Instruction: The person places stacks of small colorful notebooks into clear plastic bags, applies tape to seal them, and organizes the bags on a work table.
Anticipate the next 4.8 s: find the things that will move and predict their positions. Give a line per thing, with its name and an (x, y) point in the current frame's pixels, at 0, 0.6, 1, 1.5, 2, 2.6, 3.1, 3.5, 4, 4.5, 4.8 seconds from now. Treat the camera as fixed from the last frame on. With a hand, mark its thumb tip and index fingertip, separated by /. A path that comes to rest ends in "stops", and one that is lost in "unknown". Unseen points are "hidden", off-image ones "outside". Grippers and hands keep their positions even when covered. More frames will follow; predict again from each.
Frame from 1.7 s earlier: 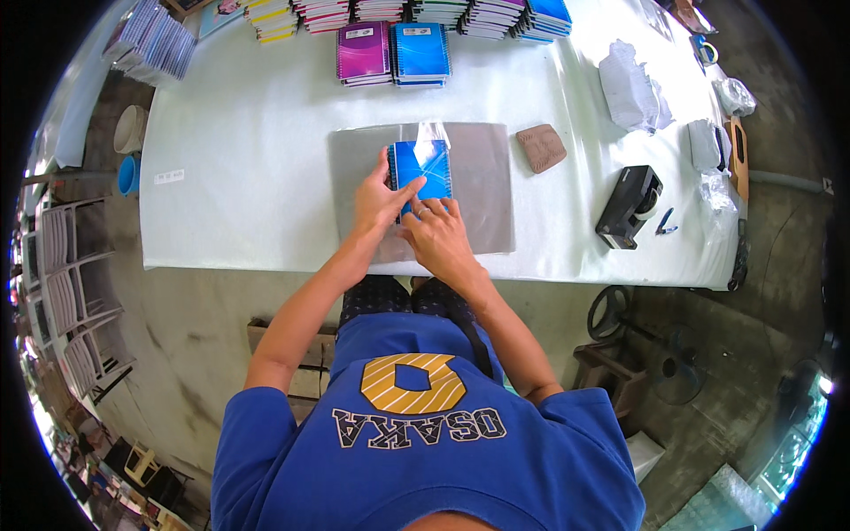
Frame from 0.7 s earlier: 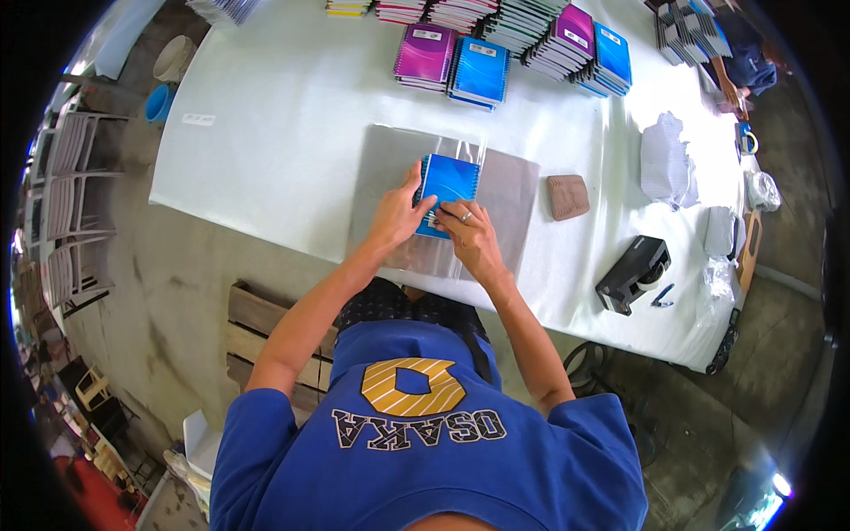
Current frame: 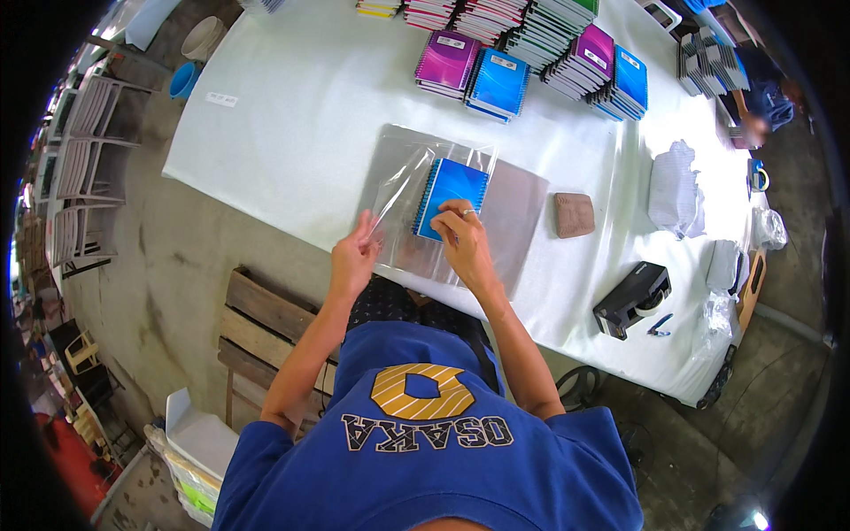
clear plastic wrapping sheet: (436, 206) (438, 198) (450, 205) (449, 206) (454, 210) (440, 213) (443, 210) (443, 209) (448, 212) stops
left hand: (373, 243)/(360, 208) (401, 144)/(439, 126) (433, 192)/(460, 205) (442, 189)/(465, 201) (449, 197)/(501, 170) (434, 184)/(514, 169) (429, 183)/(510, 160) (433, 189)/(508, 161) unknown
right hand: (438, 224)/(437, 220) (426, 231)/(428, 225) (429, 235)/(431, 233) (457, 241)/(442, 217) (465, 245)/(440, 222) (622, 324)/(620, 325) (607, 340)/(606, 333) (563, 287)/(568, 295) (441, 215)/(459, 210) (448, 213)/(468, 210) (449, 212)/(462, 216)

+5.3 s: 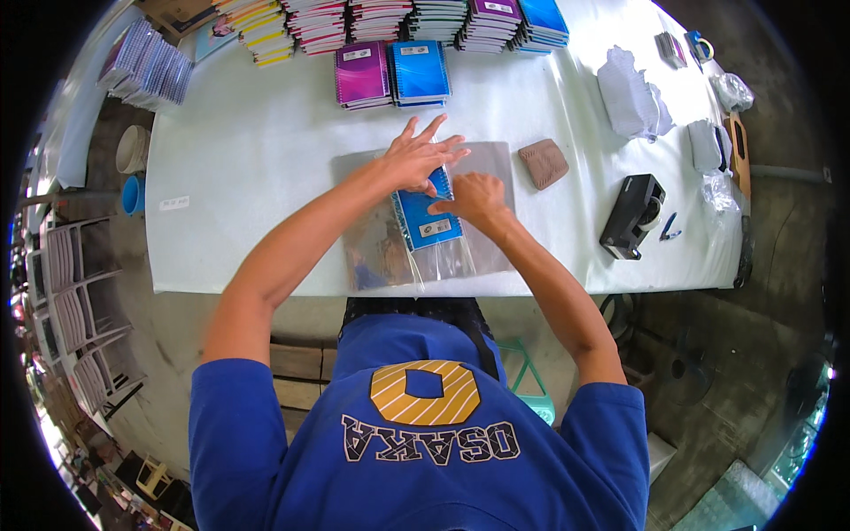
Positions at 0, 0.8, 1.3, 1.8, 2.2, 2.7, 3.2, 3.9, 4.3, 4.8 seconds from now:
stack of small spiral notebooks with blue and purple outer covers: (428, 210) (466, 196) (487, 194) (488, 194) (482, 193) (483, 192) stops
clear plastic wrapping sheet: (430, 215) (466, 197) (486, 199) (486, 199) (482, 196) (483, 192) stops
left hand: (425, 189)/(468, 151) (453, 224)/(430, 156) (441, 182)/(441, 136) (454, 183)/(441, 147) (447, 220)/(462, 189) (462, 216)/(480, 193) (473, 196)/(482, 182) (448, 217)/(465, 186) (467, 206)/(480, 190) (486, 176)/(496, 137)
right hand: (429, 211)/(457, 200) (462, 224)/(488, 168) (536, 202)/(533, 212) (537, 212)/(532, 201) (492, 234)/(500, 198) (481, 220)/(491, 194) (494, 199)/(504, 189) (482, 241)/(498, 203) (480, 210)/(492, 197) (493, 185)/(506, 179)

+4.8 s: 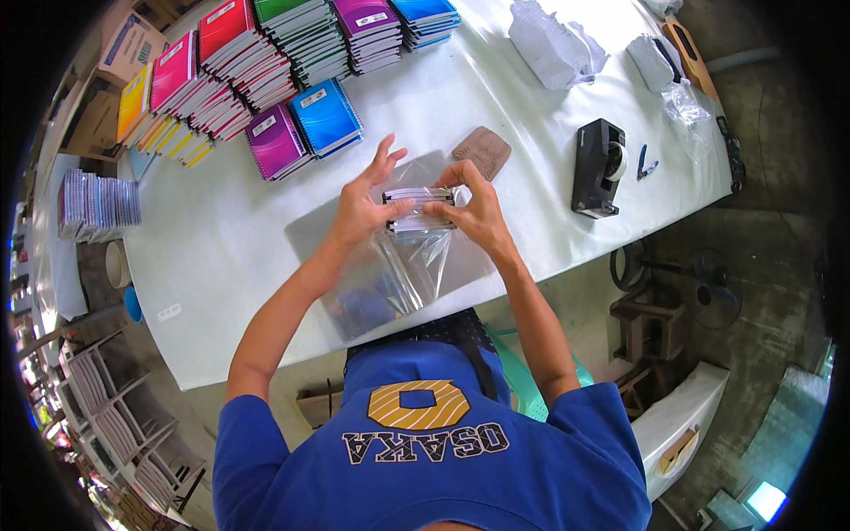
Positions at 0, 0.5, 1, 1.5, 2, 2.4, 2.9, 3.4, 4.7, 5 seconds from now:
stack of small spiral notebooks with blue and purple outer covers: (420, 210) (421, 214) (423, 214) (415, 215) (423, 213) (426, 214) (426, 216) (437, 217) (423, 214) (447, 217)
clear plastic wrapping sheet: (420, 210) (421, 214) (423, 216) (416, 218) (423, 215) (425, 217) (426, 219) (437, 217) (423, 217) (447, 218)
left hand: (415, 201)/(410, 157) (402, 233)/(415, 195) (402, 238)/(427, 202) (382, 238)/(414, 200) (403, 234)/(422, 200) (407, 233)/(427, 196) (417, 222)/(426, 173) (425, 229)/(436, 156) (385, 195)/(378, 145) (391, 208)/(365, 171)
right hand: (427, 205)/(438, 193) (430, 211)/(420, 200) (622, 200)/(625, 202) (611, 218)/(606, 211) (615, 239)/(625, 245) (420, 221)/(421, 238) (414, 233)/(415, 250) (401, 263)/(384, 243) (477, 218)/(446, 229) (492, 216)/(478, 197)

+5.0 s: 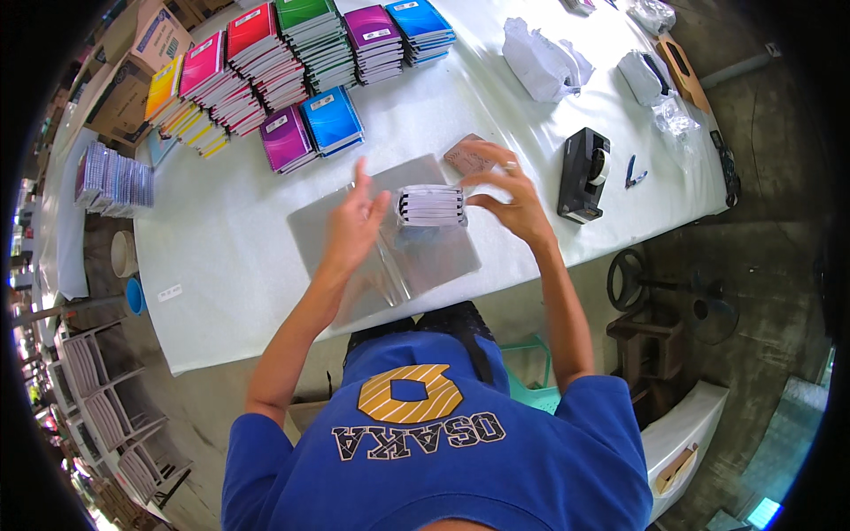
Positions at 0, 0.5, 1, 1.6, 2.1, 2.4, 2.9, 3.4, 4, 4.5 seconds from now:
left hand: (382, 199)/(361, 165) (404, 240)/(411, 212) (396, 241)/(408, 214) (406, 238)/(415, 213) (404, 237)/(417, 210) (402, 242)/(409, 211) (404, 235)/(417, 208) (415, 223)/(424, 205) (417, 203)/(423, 155) (416, 208)/(429, 176)
right hand: (473, 206)/(458, 187) (439, 244)/(436, 205) (461, 172)/(448, 149) (439, 235)/(431, 210) (466, 222)/(462, 196) (455, 243)/(457, 200) (440, 239)/(429, 210) (430, 224)/(430, 209) (428, 201)/(437, 178) (450, 228)/(458, 201)

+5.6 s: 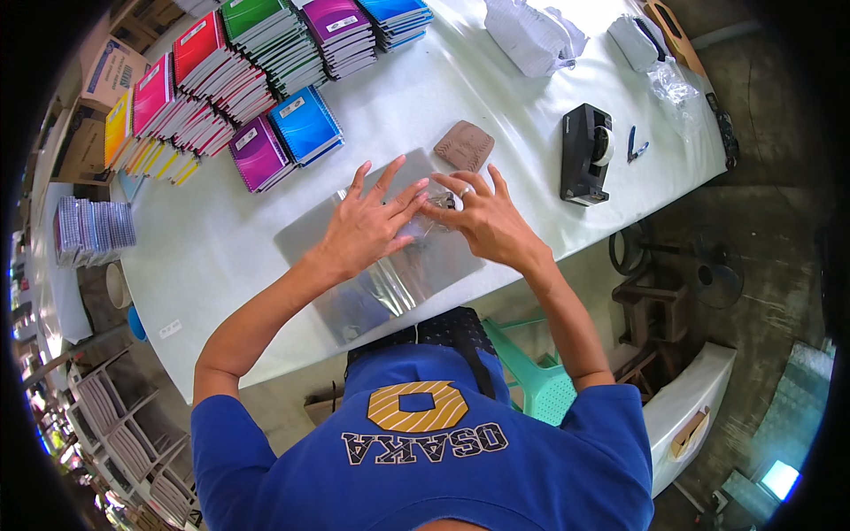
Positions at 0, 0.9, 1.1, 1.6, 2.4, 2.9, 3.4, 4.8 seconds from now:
stack of small spiral notebooks with blue and purple outer covers: (422, 212) (433, 209) (428, 210) (428, 213) (435, 201) (412, 254) (170, 247) (136, 210)
clear plastic wrapping sheet: (422, 212) (433, 209) (428, 210) (428, 213) (435, 201) (412, 254) (170, 247) (136, 210)
left hand: (402, 240)/(424, 198) (412, 229)/(431, 198) (414, 228)/(431, 198) (417, 228)/(433, 198) (425, 188)/(433, 175) (394, 256)/(390, 216) (205, 312)/(184, 304) (209, 331)/(190, 322)
right hand: (450, 222)/(431, 210) (594, 213)/(588, 212) (563, 210)/(558, 219) (434, 223)/(431, 243) (437, 229)/(440, 240) (449, 214)/(440, 218) (189, 221)/(193, 210) (191, 229)/(187, 224)

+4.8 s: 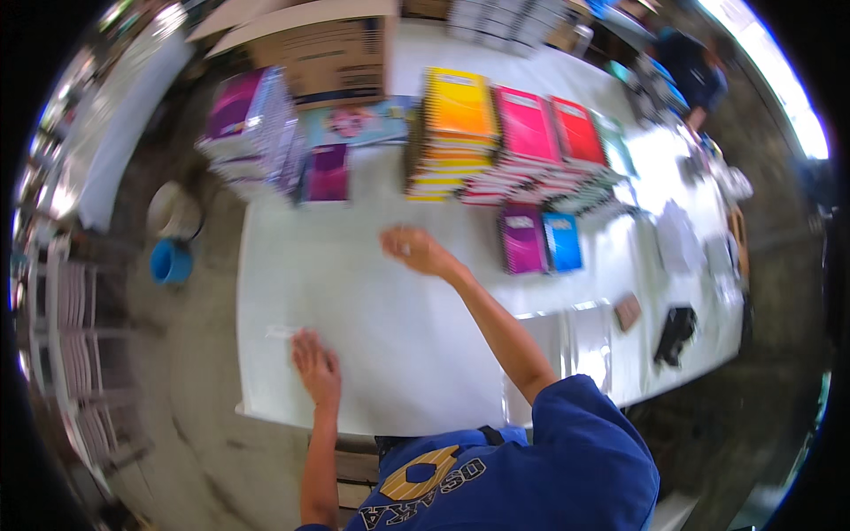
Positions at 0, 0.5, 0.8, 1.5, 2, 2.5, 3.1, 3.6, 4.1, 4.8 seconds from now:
purple spiral notebook: (637, 189) (637, 189) (637, 184) (559, 279) (528, 298) hidden hidden hidden hidden hidden
blue spiral notebook: (562, 240) (562, 240) (562, 240) (566, 246) (537, 275) (468, 295) (573, 294) hidden hidden hidden
purple spiral notebook: (523, 238) (523, 238) (523, 238) (523, 238) (523, 238) (539, 235) (575, 250) (565, 249) (547, 273) hidden
green spiral notebook: (614, 143) (614, 143) (614, 143) (614, 143) (614, 143) (614, 143) (624, 143) (564, 235) (535, 239) (468, 223)
red spiral notebook: (578, 130) (578, 130) (578, 130) (578, 130) (578, 130) (578, 130) (578, 130) (578, 130) (592, 137) (498, 266)
left hand: (332, 350)/(317, 328) (524, 286)/(537, 258) (620, 262)/(612, 247) (548, 258)/(547, 256) (499, 273)/(521, 264) (461, 271)/(475, 270) (580, 237)/(575, 232) (545, 221)/(566, 219) (535, 228)/(544, 220) (486, 250)/(494, 239)
right hand: (401, 245)/(396, 237) (633, 211)/(633, 195) (633, 204)/(632, 191) (578, 251)/(589, 245) (559, 280)/(561, 286) (553, 262)/(547, 251) (634, 176)/(630, 158) (592, 271)/(586, 256) (622, 153)/(609, 140) (536, 158)/(535, 127)

